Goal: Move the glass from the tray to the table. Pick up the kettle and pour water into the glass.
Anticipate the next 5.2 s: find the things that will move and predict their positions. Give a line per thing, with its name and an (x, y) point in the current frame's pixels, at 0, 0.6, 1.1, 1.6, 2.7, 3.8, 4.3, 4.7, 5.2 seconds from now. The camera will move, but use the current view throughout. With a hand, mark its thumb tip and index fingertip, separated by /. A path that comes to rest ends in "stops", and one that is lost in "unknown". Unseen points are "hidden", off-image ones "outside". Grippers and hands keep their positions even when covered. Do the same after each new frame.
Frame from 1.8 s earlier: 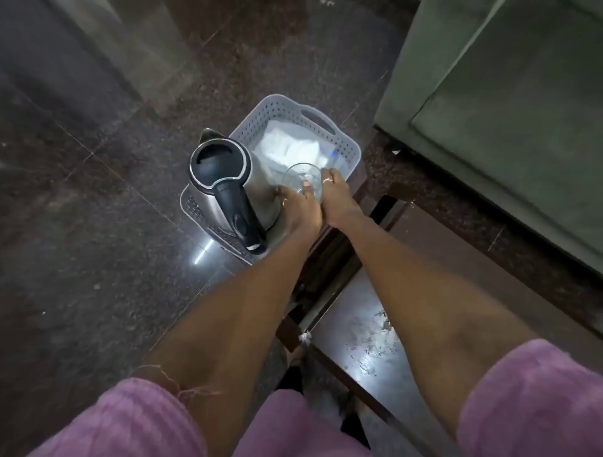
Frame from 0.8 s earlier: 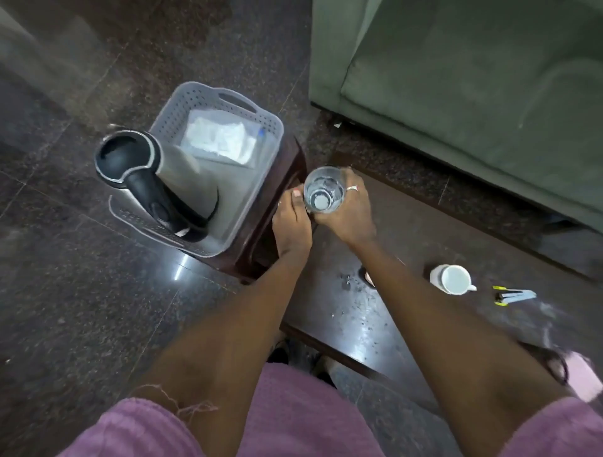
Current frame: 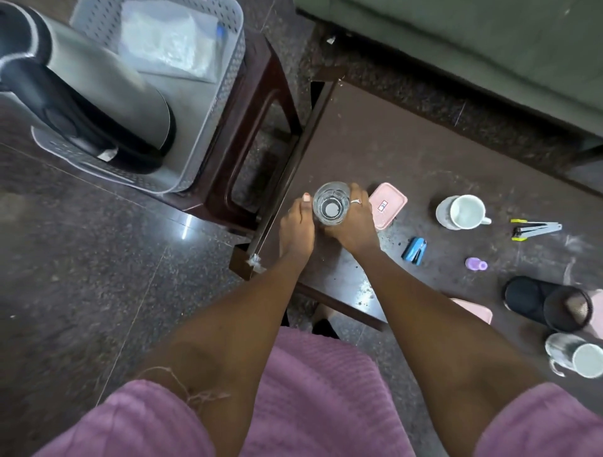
steel electric kettle: (83, 96) (83, 96) (71, 89) (65, 39) (441, 246) (412, 234) (411, 239) (409, 246) (405, 253)
left hand: (304, 196)/(313, 202) (201, 182)/(205, 179) (80, 137)/(30, 124) (108, 106)/(12, 71) (294, 245)/(295, 206) (320, 250)/(308, 216) (329, 252)/(310, 216) stops
right hand: (321, 226)/(351, 186) (216, 166)/(225, 158) (69, 150)/(84, 140) (57, 56)/(38, 26) (491, 238)/(491, 234) (440, 229)/(439, 222) (443, 235)/(444, 225) (440, 241)/(447, 232) (437, 250)/(433, 246)

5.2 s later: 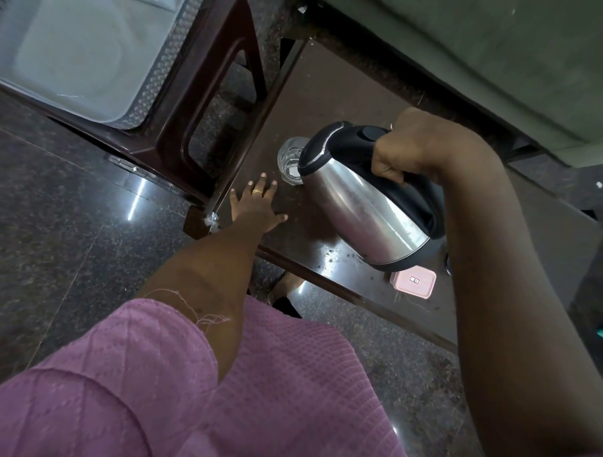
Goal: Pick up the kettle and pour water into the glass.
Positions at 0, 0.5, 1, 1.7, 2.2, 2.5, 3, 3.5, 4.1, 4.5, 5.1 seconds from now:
steel electric kettle: (367, 195) (375, 196) (378, 201) (380, 199) (376, 200) (374, 198) (374, 198) (374, 197) stops
left hand: (287, 215)/(274, 178) (291, 214)/(274, 179) (290, 213)/(274, 178) (291, 216)/(273, 178) (288, 218)/(273, 178) (287, 222)/(273, 178) (285, 232)/(273, 179) stops
right hand: (399, 183)/(395, 179) (407, 182)/(410, 179) (411, 186)/(420, 176) (416, 181)/(424, 176) (411, 183)/(418, 178) (388, 170)/(389, 174) (387, 169)/(387, 175) (387, 168)/(388, 173) (406, 176)/(411, 170) (406, 174)/(405, 170) (382, 161)/(381, 166)

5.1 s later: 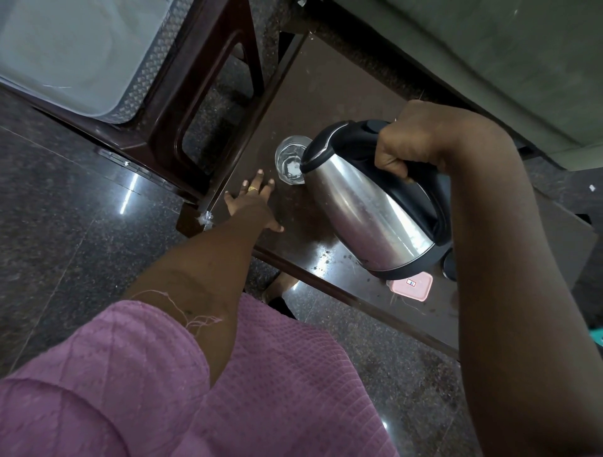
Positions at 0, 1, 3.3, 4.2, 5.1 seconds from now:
steel electric kettle: (374, 198) (381, 202) (379, 202) (367, 193) outside
left hand: (282, 234)/(270, 179) (284, 233)/(271, 179) (282, 233)/(271, 179) (252, 175)/(247, 149) outside
right hand: (384, 165)/(382, 170) (394, 168)/(392, 172) (392, 170)/(393, 173) (433, 198)/(435, 183) outside

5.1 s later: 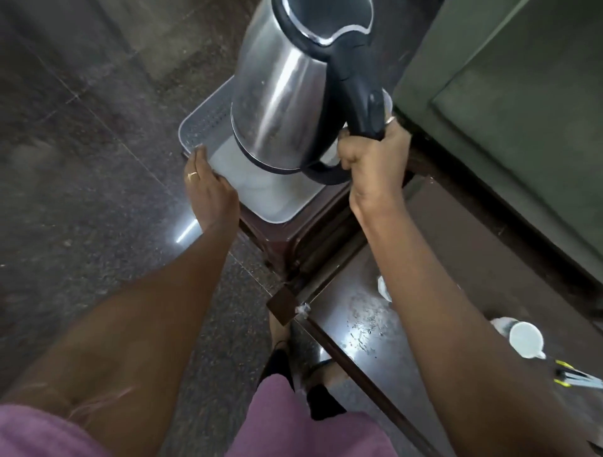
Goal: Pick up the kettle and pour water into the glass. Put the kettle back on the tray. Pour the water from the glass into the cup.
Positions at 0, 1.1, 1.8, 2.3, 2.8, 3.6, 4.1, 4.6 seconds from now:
clear drinking glass: (383, 287) (383, 287) (399, 279) (522, 277) (575, 327) (562, 327) (574, 334) (574, 334)
steel electric kettle: (301, 85) (181, 116) stops
left hand: (209, 178)/(197, 147) (302, 237)/(279, 229) (389, 267)/(391, 262) (508, 270)/(508, 262) (580, 310)/(572, 318) (565, 311)/(553, 316) (470, 196)/(465, 197) (318, 106)/(317, 115)
right hand: (335, 157)/(350, 136) (338, 227)/(358, 196) (388, 287)/(408, 257) (508, 290)/(543, 251) (568, 344)/(596, 307) (555, 343)/(586, 308) (482, 217)/(480, 199) (343, 114)/(344, 112)

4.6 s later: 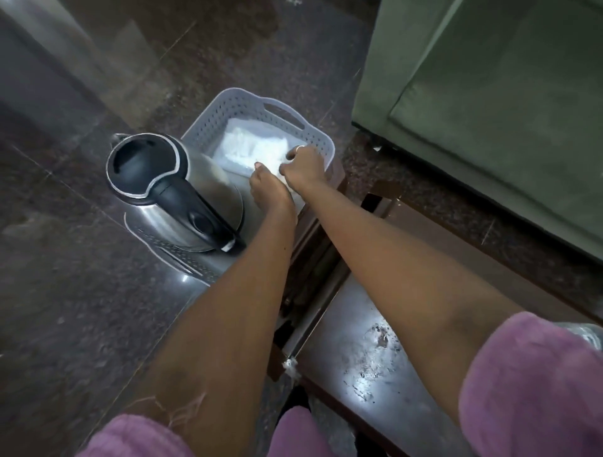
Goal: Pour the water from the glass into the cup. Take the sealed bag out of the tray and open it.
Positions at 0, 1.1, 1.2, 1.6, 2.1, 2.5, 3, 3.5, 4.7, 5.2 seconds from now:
clear zip bag with blue seal: (256, 151) (350, 152) (378, 190) (463, 292) (479, 355) (507, 372) (503, 378) (490, 351) (508, 341) (514, 350)
left hand: (258, 166)/(263, 170) (321, 153)/(346, 154) (379, 178)/(397, 182) (485, 299)/(482, 293) (510, 328)/(489, 288) (569, 356)/(587, 359) (556, 346)/(564, 351) (531, 320)/(552, 327) (567, 367)/(572, 343) outside
right hand: (286, 168)/(288, 162) (394, 205)/(390, 184) (423, 249)/(419, 228) (486, 362)/(492, 334) (552, 415)/(563, 406) (580, 397)/(573, 390) (575, 370)/(573, 358) (567, 410)/(568, 401) (595, 405)/(589, 380) (560, 386)/(551, 392)

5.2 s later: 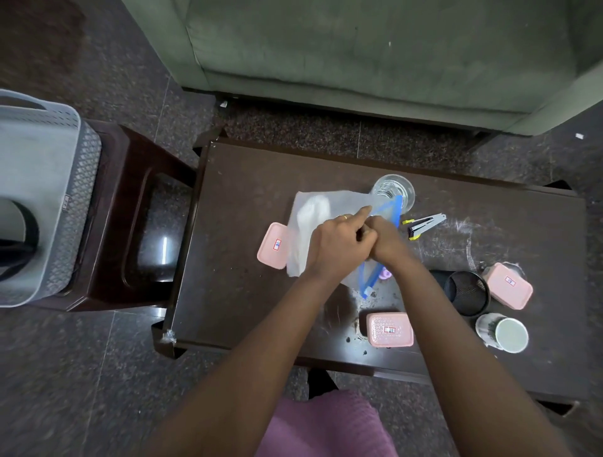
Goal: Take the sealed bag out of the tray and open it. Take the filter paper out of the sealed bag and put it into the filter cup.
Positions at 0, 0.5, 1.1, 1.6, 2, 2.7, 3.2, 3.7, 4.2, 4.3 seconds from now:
clear zip bag with blue seal: (332, 226) (343, 251) (345, 252) (339, 245) (345, 247) (343, 232) (360, 227) (357, 240) stops
white filter paper: hidden hidden hidden hidden hidden (357, 216) (414, 238) (491, 308) (478, 298) (471, 296)
left hand: (363, 224)/(367, 200) (373, 243)/(381, 219) (307, 230)/(322, 212) (301, 241)/(321, 203) (307, 226)/(320, 203) (320, 230)/(330, 211) (345, 231)/(351, 211) (365, 246)/(364, 222) (371, 249)/(368, 226) (370, 249)/(367, 226)
right hand: (362, 237)/(356, 245) (363, 234)/(353, 243) (338, 253)/(339, 237) (325, 239)/(337, 228) (320, 231)/(323, 234) (359, 233)/(358, 226) (424, 246)/(426, 238) (532, 282)/(507, 296) (490, 298)/(495, 294) (489, 297)/(492, 295)

